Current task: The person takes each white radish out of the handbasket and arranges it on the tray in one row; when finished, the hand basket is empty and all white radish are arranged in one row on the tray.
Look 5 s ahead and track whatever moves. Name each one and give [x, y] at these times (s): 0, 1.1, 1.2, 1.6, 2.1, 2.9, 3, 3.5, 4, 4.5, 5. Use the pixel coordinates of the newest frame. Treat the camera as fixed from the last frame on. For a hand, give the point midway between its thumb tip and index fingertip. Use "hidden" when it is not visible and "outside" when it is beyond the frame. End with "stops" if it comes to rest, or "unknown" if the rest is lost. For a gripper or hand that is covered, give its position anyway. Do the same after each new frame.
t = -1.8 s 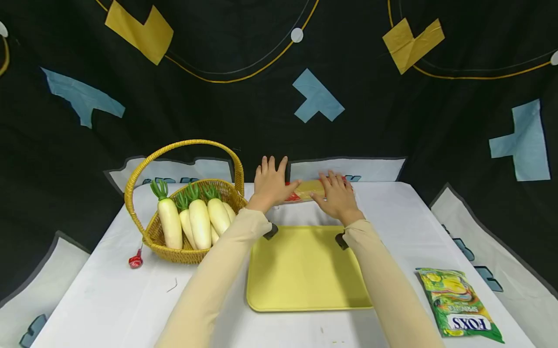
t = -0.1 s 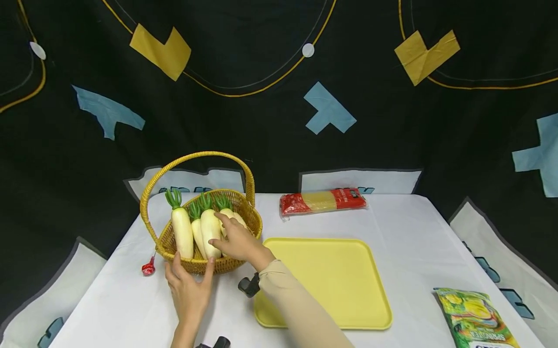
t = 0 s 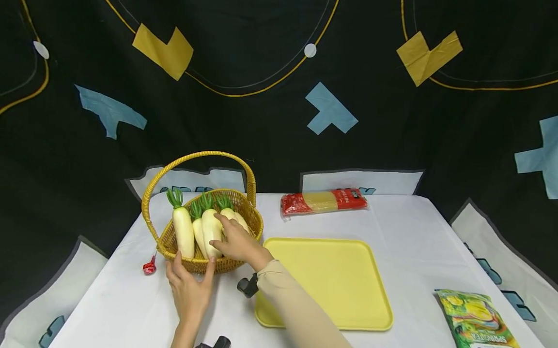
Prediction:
white radish with green top: [212, 232] [214, 223] [212, 224] [207, 228] [207, 225] [277, 251] [278, 259] [274, 274] [277, 272] [273, 277] [273, 277]
right hand: [208, 225] [202, 231] [202, 230] [201, 225] [207, 219] [275, 249] [277, 256] [269, 272] [271, 271] [274, 266] [271, 240]

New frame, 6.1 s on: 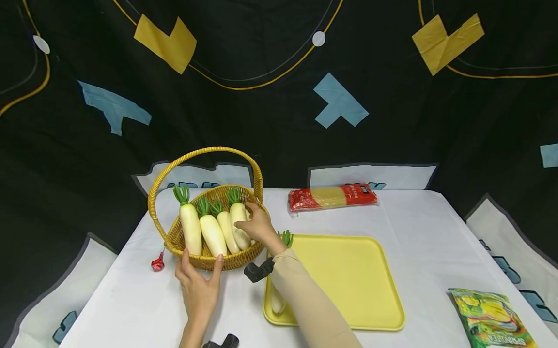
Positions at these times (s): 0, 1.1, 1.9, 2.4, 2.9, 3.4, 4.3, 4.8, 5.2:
white radish with green top: [240, 223] [240, 223] [237, 221] [262, 222] [296, 237] [306, 267] [301, 280] [299, 250] [299, 250]
right hand: [235, 211] [233, 217] [234, 212] [263, 214] [295, 230] [303, 259] [296, 263] [292, 227] [257, 209]

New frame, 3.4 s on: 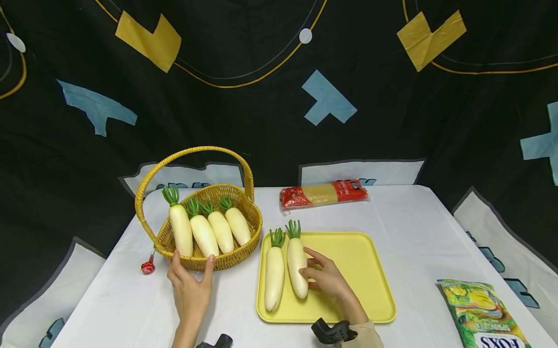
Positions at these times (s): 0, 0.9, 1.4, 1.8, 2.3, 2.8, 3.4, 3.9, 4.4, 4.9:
white radish with green top: [297, 265] [292, 277] stops
white radish with green top: [238, 225] [238, 225] [238, 225] [238, 225] [238, 225] [238, 225] [235, 224] [236, 224] [231, 220] [254, 219]
right hand: [295, 257] [288, 261] [283, 225] [248, 208] [228, 206] [229, 209] [228, 223] [227, 221] [224, 216] [252, 213]

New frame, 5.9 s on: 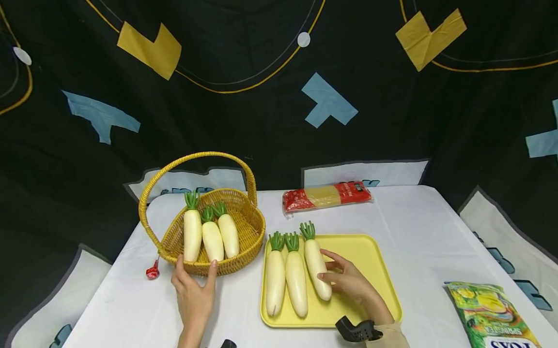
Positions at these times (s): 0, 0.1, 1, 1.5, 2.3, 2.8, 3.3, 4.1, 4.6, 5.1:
white radish with green top: [228, 235] [228, 235] [228, 235] [228, 235] [228, 235] [228, 235] [229, 235] [227, 233] [235, 227] [306, 244]
right hand: [310, 259] [310, 261] [305, 264] [305, 240] [230, 210] [225, 219] [222, 230] [221, 226] [233, 219] [303, 236]

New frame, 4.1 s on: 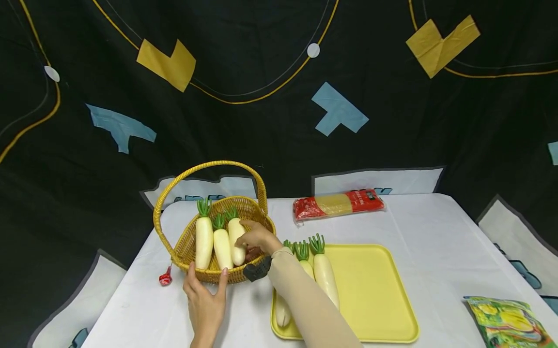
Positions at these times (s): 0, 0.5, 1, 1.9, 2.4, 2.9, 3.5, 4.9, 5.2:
white radish with green top: [237, 240] [245, 234] [316, 252] [345, 278] stops
right hand: [232, 232] [244, 226] [313, 243] [341, 267] [337, 266] [335, 253] [300, 222] [221, 240] [217, 243]

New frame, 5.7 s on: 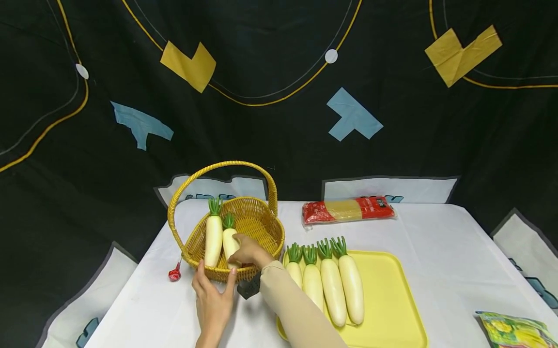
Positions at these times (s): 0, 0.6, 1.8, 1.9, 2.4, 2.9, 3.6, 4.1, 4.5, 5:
white radish with green top: [231, 246] [231, 245] [315, 243] [329, 246] [378, 274] [374, 287] stops
right hand: [226, 247] [226, 244] [313, 241] [326, 244] [373, 270] [368, 284] [364, 270] [324, 244] [267, 232] [224, 227]

